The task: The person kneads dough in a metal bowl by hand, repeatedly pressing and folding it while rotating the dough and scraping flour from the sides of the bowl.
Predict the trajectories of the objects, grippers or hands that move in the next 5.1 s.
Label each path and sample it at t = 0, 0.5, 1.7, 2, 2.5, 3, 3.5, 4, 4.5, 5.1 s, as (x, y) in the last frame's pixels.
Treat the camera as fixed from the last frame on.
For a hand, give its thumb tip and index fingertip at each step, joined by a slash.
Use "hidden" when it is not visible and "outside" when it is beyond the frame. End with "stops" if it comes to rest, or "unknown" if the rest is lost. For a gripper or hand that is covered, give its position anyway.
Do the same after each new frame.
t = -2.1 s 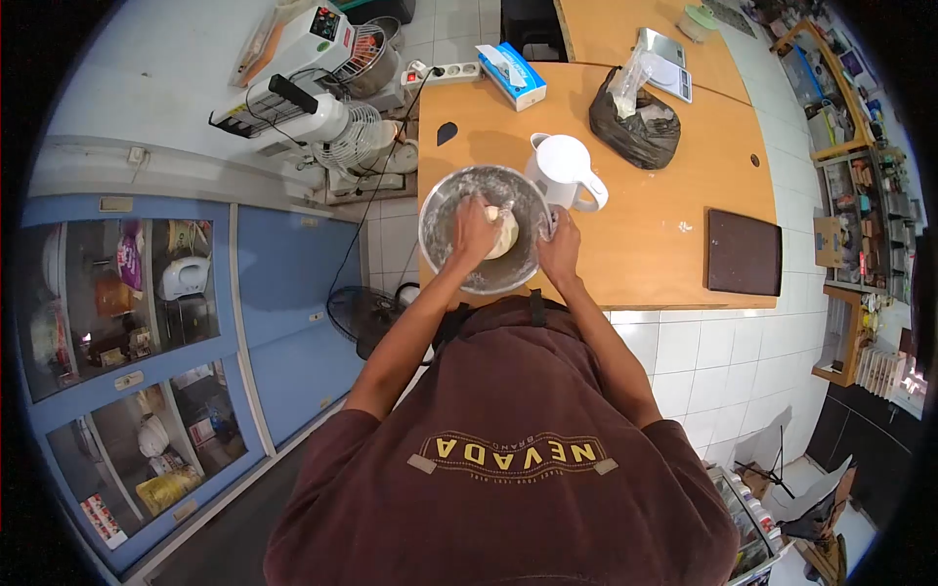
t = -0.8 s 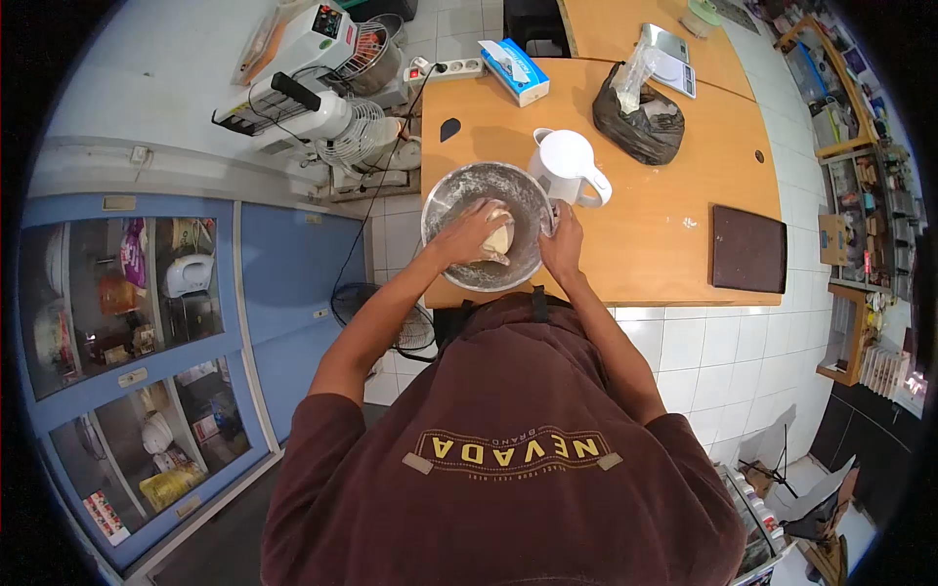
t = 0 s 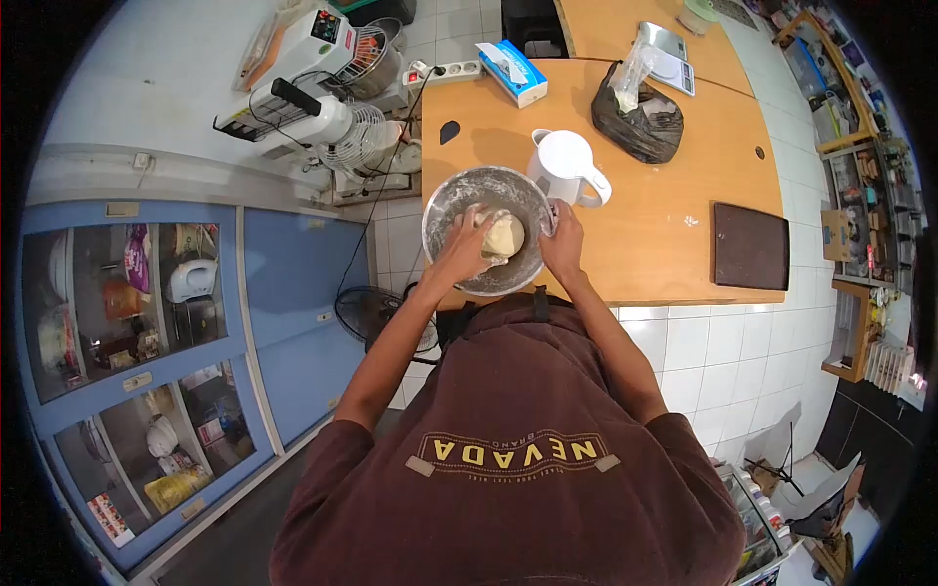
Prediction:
left hand: (502, 260)/(503, 212) (503, 238)/(518, 214) (514, 210)/(507, 191) (494, 229)/(497, 200) (496, 258)/(514, 219) (509, 260)/(500, 211) (520, 207)/(496, 183) (473, 199)/(463, 183) (441, 218)/(438, 200) (443, 230)/(442, 212)
right hand: (543, 227)/(551, 202) (545, 224)/(551, 202) (547, 222)/(553, 200) (549, 225)/(557, 205) (546, 224)/(555, 202) (544, 223)/(554, 199) (546, 229)/(558, 201) (544, 222)/(554, 199) (486, 232)/(486, 202) (471, 238)/(468, 208)

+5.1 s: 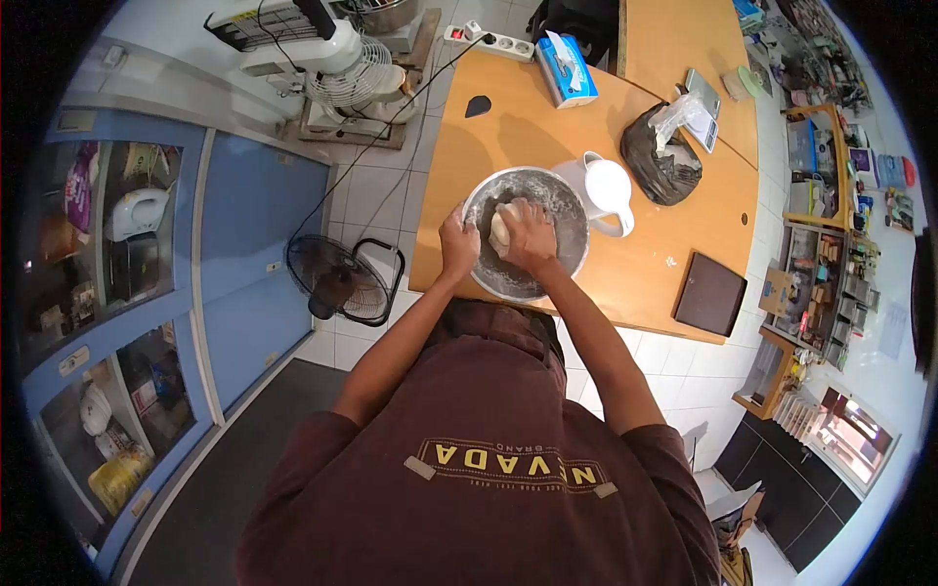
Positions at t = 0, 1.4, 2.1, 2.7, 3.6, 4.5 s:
pale dough ball: (507, 230) (513, 230) (511, 252) (505, 232) (500, 226) (517, 252)
right hand: (494, 238)/(500, 206) (489, 219)/(504, 198) (506, 253)/(513, 225) (489, 213)/(514, 203) (483, 241)/(494, 205) (518, 240)/(545, 219)

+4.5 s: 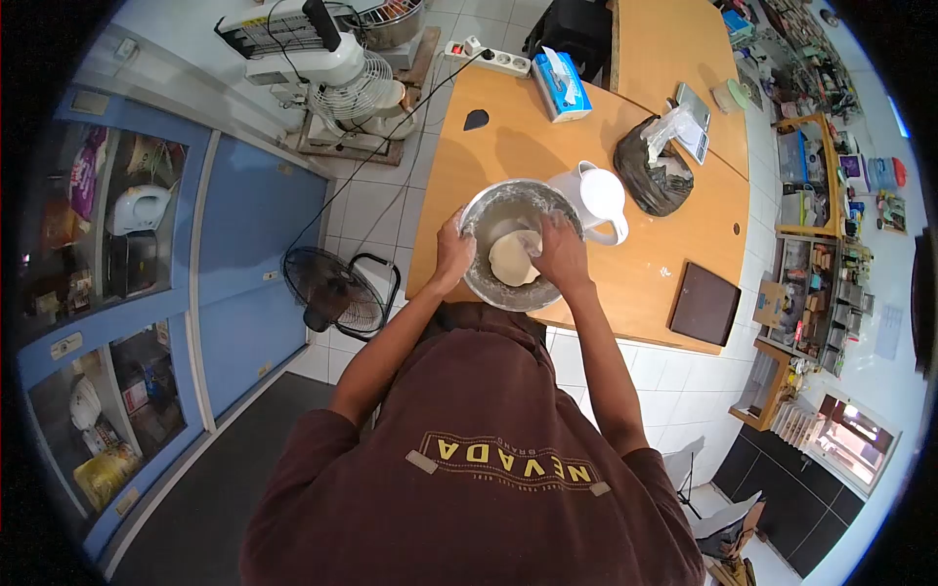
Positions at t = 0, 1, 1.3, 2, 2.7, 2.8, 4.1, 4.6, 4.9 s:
pale dough ball: (514, 258) (511, 248) (507, 249) (504, 233) (512, 249) (505, 248) (516, 250) (512, 243) (505, 251)
right hand: (516, 244)/(542, 225) (515, 240)/(535, 224) (505, 254)/(514, 221) (489, 216)/(512, 205) (511, 247)/(523, 228) (495, 244)/(504, 225) (511, 237)/(534, 220) (503, 218)/(528, 216) (507, 242)/(527, 231)

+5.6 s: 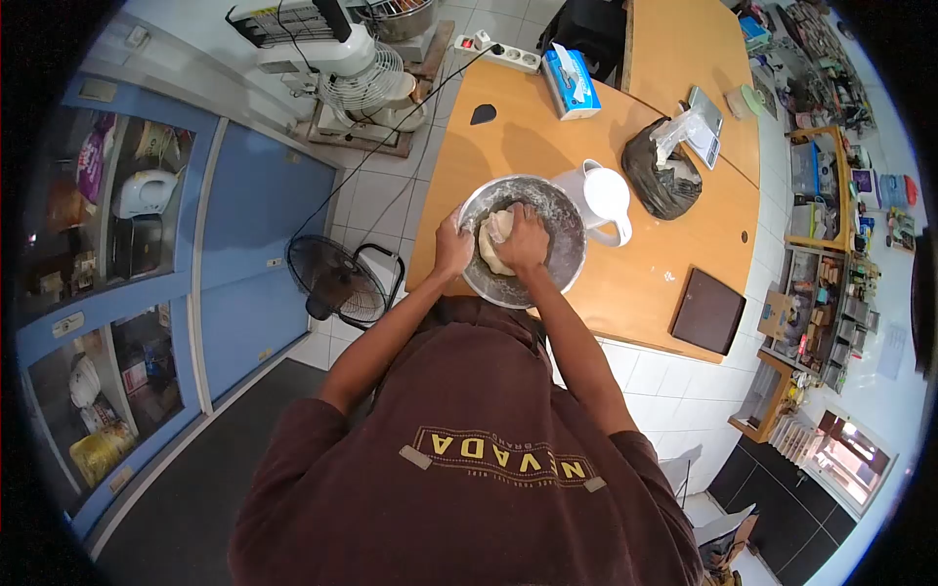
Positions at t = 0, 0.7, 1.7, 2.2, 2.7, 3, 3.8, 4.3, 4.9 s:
pale dough ball: (500, 242) (517, 253) (510, 248) (498, 253) (507, 244) (514, 240) (499, 254) (508, 242) (506, 247)
right hand: (491, 221)/(513, 208) (529, 252)/(550, 239) (513, 217)/(525, 222) (489, 260)/(510, 239) (504, 222)/(522, 217) (514, 244)/(530, 229) (495, 230)/(511, 223) (526, 208)/(532, 218) (518, 234)/(529, 221)

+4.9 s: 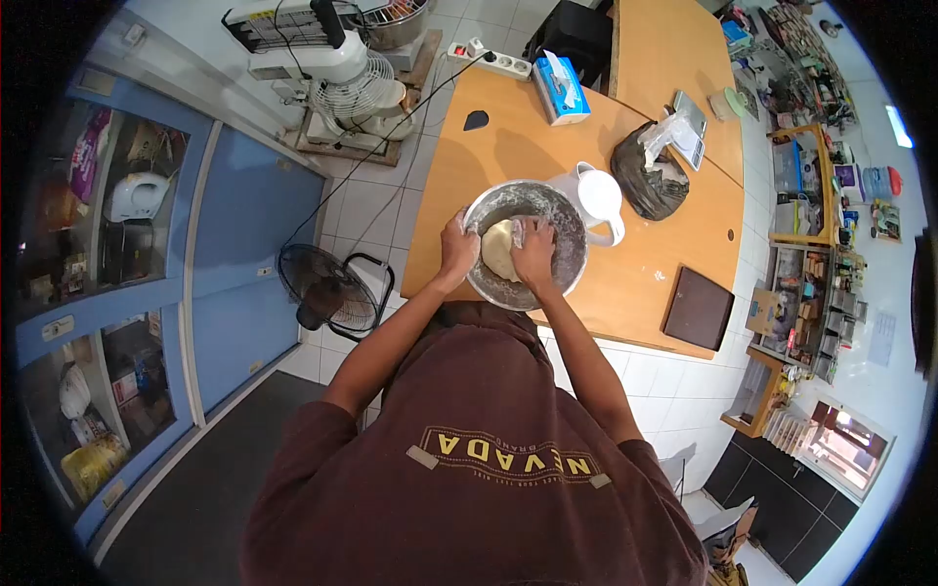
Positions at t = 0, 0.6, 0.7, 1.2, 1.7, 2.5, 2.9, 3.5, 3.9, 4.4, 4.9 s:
right hand: (516, 235)/(526, 222) (503, 221)/(522, 221) (507, 216)/(526, 225) (504, 256)/(517, 231) (477, 251)/(497, 215) (490, 225)/(507, 224) (504, 274)/(520, 247) (489, 240)/(504, 224) (491, 234)/(504, 224) (522, 289)/(530, 247) (503, 262)/(521, 214)

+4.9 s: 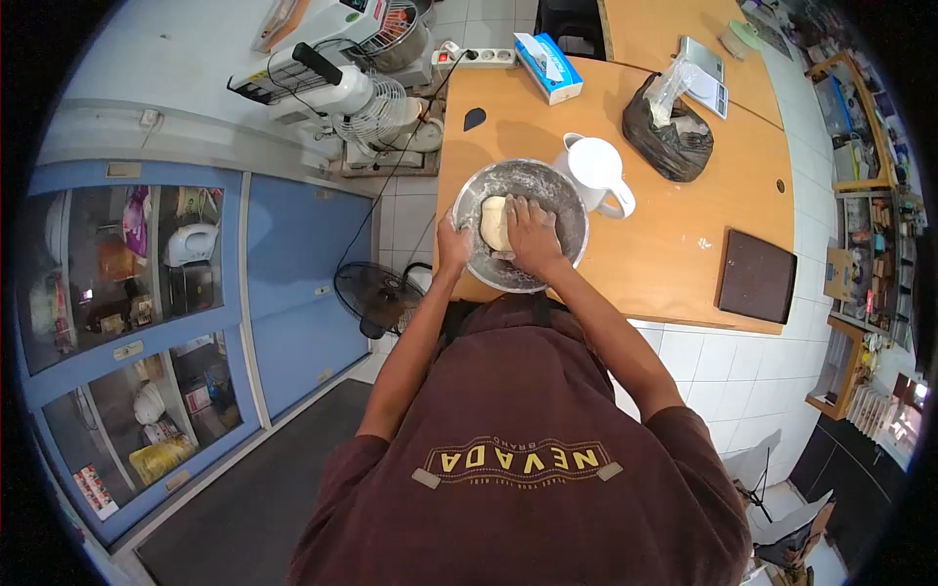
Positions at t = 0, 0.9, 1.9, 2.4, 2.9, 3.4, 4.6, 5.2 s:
pale dough ball: (501, 224) (516, 245) (502, 236) (512, 222) (502, 245) (504, 232) (506, 236) (513, 241)
right hand: (505, 252)/(513, 201) (528, 274)/(539, 242) (487, 222)/(503, 215) (520, 197)/(525, 197) (495, 255)/(502, 225) (495, 207)/(515, 205) (492, 208)/(504, 210) (513, 230)/(521, 212)

